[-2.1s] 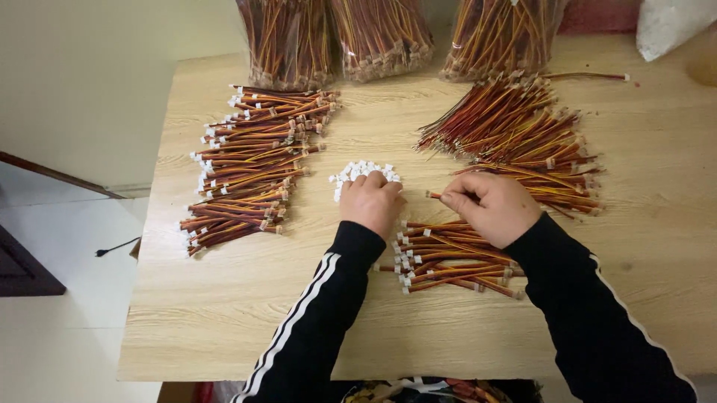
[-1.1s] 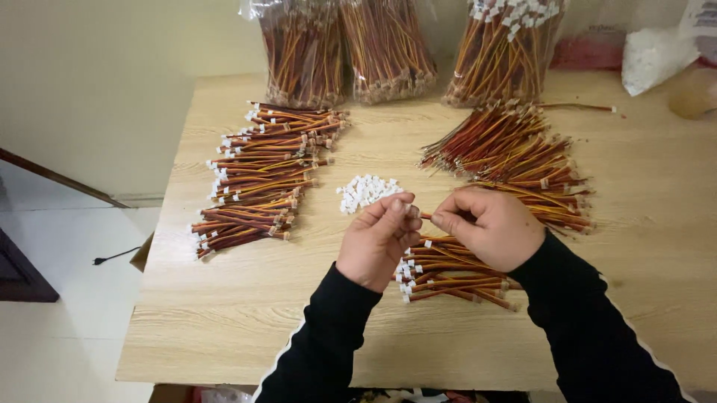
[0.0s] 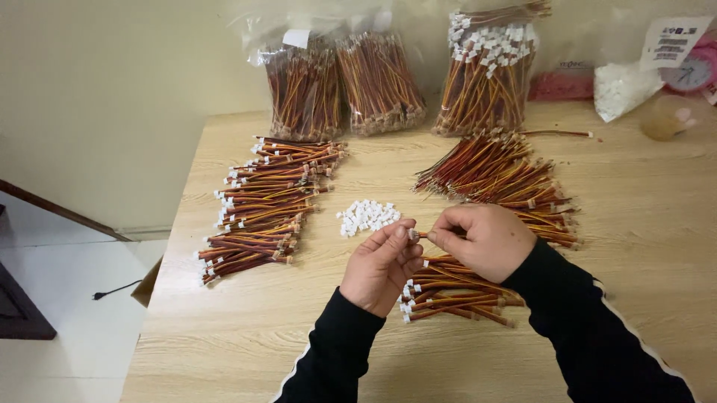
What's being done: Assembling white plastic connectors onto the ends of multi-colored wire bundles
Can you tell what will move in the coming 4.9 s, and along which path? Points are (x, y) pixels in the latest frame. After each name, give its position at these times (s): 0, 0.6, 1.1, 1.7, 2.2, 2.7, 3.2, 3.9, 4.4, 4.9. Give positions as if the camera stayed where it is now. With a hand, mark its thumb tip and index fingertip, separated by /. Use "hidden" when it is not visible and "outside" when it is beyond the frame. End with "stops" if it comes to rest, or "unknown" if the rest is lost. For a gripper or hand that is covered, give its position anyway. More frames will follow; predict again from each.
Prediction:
red, yellow and brown wire bundle: (450, 236) (450, 239) (449, 241) (448, 242) (451, 244) (451, 249) (444, 246) (435, 249) (415, 251) (430, 256)
white plastic connector: (411, 234) (409, 236) (411, 239) (409, 239) (411, 240) (412, 242) (407, 238) (399, 240) (381, 238) (395, 241)
left hand: (401, 229)/(413, 222) (399, 232)/(409, 226) (401, 236)/(409, 231) (400, 238)/(407, 230) (402, 239)/(409, 231) (402, 238)/(408, 231) (397, 236)/(401, 229) (394, 245)/(395, 233) (378, 245)/(377, 236) (396, 244)/(390, 237)
right hand: (432, 236)/(437, 241) (435, 239)/(437, 245) (433, 239)/(439, 244) (428, 238)/(437, 245) (432, 240)/(439, 247) (434, 245)/(439, 250) (426, 248)/(429, 253) (416, 246)/(419, 247) (400, 247)/(400, 246) (410, 257)/(412, 254)

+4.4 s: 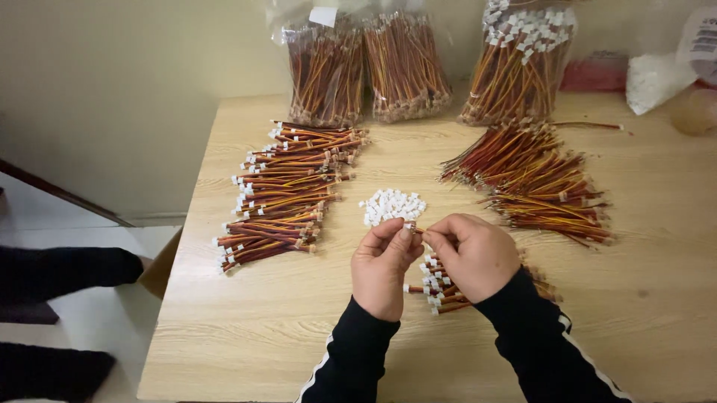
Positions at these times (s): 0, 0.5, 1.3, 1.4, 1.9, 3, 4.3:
red, yellow and brown wire bundle: (446, 240) (462, 245) (465, 248) (466, 249) (467, 245) (470, 245) (474, 246)
white plastic connector: (409, 226) (425, 230) (422, 231) (423, 233) (429, 233) (430, 238) (436, 239)
left hand: (406, 232)/(404, 224) (426, 232)/(418, 225) (427, 232)/(417, 228) (428, 236)/(418, 231) (429, 238)/(424, 229) (428, 245)/(425, 230) (434, 245)/(430, 233)
right hand: (432, 235)/(432, 234) (442, 245)/(445, 243) (443, 242)/(443, 238) (446, 241)/(445, 238) (450, 240)/(449, 240) (458, 244)/(457, 249) (455, 242)/(459, 248)

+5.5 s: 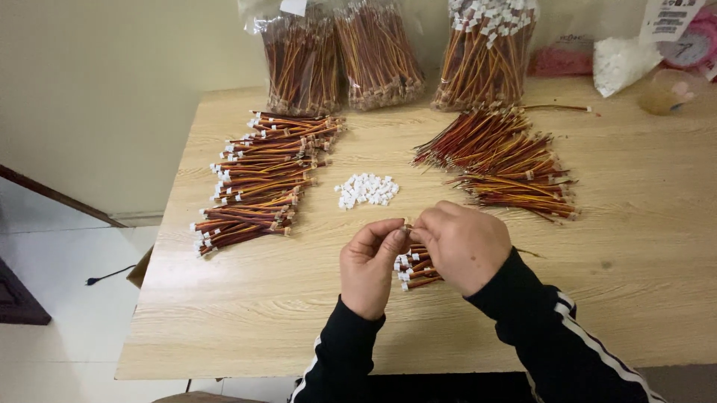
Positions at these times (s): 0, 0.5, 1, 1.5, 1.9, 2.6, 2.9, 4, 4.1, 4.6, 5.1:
white plastic connector: (403, 228) (398, 227) (407, 227) (413, 231) (405, 232) (401, 228) (403, 231) (404, 224) (401, 226) (395, 230) (390, 234)
left hand: (400, 232)/(401, 222) (394, 232)/(394, 221) (403, 232)/(405, 221) (411, 235)/(412, 224) (402, 236)/(404, 223) (397, 232)/(402, 222) (399, 234)/(402, 224) (398, 229)/(399, 220) (393, 234)/(392, 224) (414, 259)/(414, 239) (424, 269)/(422, 248)
right hand: (417, 232)/(426, 237) (411, 225)/(418, 228) (423, 224)/(434, 230) (429, 232)/(436, 237) (418, 230)/(425, 237) (420, 229)/(424, 232) (420, 231)/(424, 236) (419, 228)/(421, 230) (428, 233)/(429, 223) (524, 187)/(521, 179) (535, 187)/(535, 189)

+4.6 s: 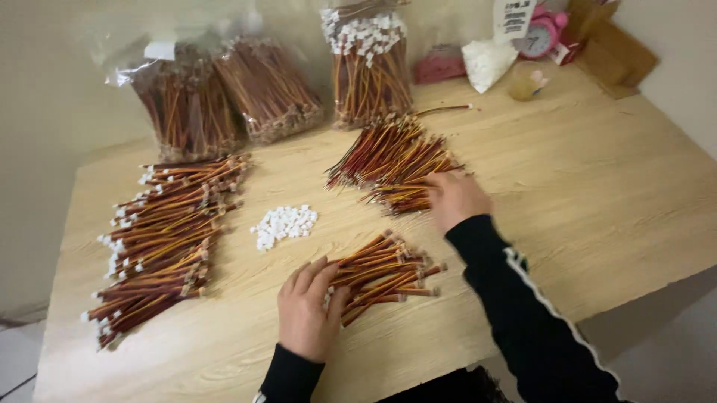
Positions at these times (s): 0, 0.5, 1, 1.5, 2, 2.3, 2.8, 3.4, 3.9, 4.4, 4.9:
red, yellow and brown wire bundle: hidden hidden (445, 167) (363, 281) (356, 273) (367, 259) (354, 269) (359, 289) (364, 274) (364, 279) (360, 273)
left hand: (344, 286)/(339, 266) (356, 293)/(350, 273) (352, 296)/(347, 273) (364, 295)/(365, 271) (354, 281)/(359, 277) (334, 285)/(339, 288) (327, 286)/(331, 295) (339, 300)/(337, 305) (343, 287)/(351, 280) (337, 282)/(343, 279) (327, 297)/(325, 272)
right hand: (431, 190)/(428, 181) (444, 184)/(446, 185) (491, 181)/(489, 173) (374, 279)/(364, 258) (357, 269)/(362, 276) (403, 232)/(400, 232) (382, 243)/(379, 226) (367, 279)/(373, 284) (359, 272)/(364, 273) (351, 278)/(352, 282) (352, 271)/(357, 275)

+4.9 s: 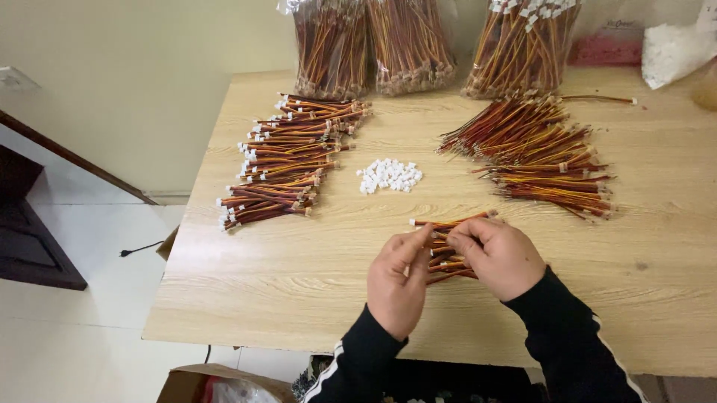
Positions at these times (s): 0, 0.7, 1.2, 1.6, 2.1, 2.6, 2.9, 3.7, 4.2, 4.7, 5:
red, yellow and brown wire bundle: (462, 241) (463, 249) (457, 249) (455, 244) (460, 248) (459, 247) (453, 241) (475, 227) (473, 233) (478, 247) (475, 255)
white plastic connector: hidden hidden hidden hidden hidden hidden hidden hidden (405, 202) (434, 239) (430, 244)
left hand: (425, 251)/(431, 226) (435, 244)/(439, 252) (427, 244)/(428, 248) (418, 237)/(424, 241) (423, 242)/(431, 244) (423, 242)/(426, 246) (420, 230)/(424, 234) (353, 180)/(352, 180) (406, 209)/(404, 198) (427, 243)/(431, 232) (422, 246)/(427, 235)
right hand: (451, 237)/(453, 243) (452, 247)/(456, 252) (445, 248)/(450, 255) (441, 240)/(443, 242) (450, 244)/(452, 249) (446, 244)/(444, 248) (439, 236)/(439, 240) (457, 220)/(459, 227) (449, 228)/(453, 241) (457, 244)/(461, 256) (454, 251)/(460, 265)

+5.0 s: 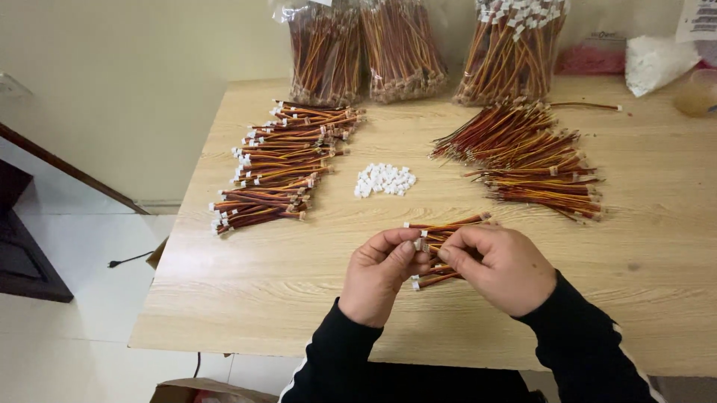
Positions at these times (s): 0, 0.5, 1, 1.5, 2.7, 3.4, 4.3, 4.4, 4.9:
red, yellow and brown wire bundle: (464, 254) (463, 251) (464, 239) (461, 229) stops
white plastic connector: (419, 244) (421, 244) (424, 234) (421, 226) stops
left hand: (411, 246)/(417, 235) (416, 247)/(418, 236) (418, 240)/(420, 231) (417, 231)/(419, 221) (417, 231)/(416, 220) (420, 232)/(421, 222) (417, 232)/(416, 222) (417, 230)/(416, 221) (421, 231)/(422, 221)
right hand: (442, 251)/(449, 264) (441, 248)/(448, 258) (443, 237)/(450, 244) (445, 226)/(453, 234) (439, 226)/(445, 226) (443, 223)/(451, 229) (438, 225)/(446, 228) stops

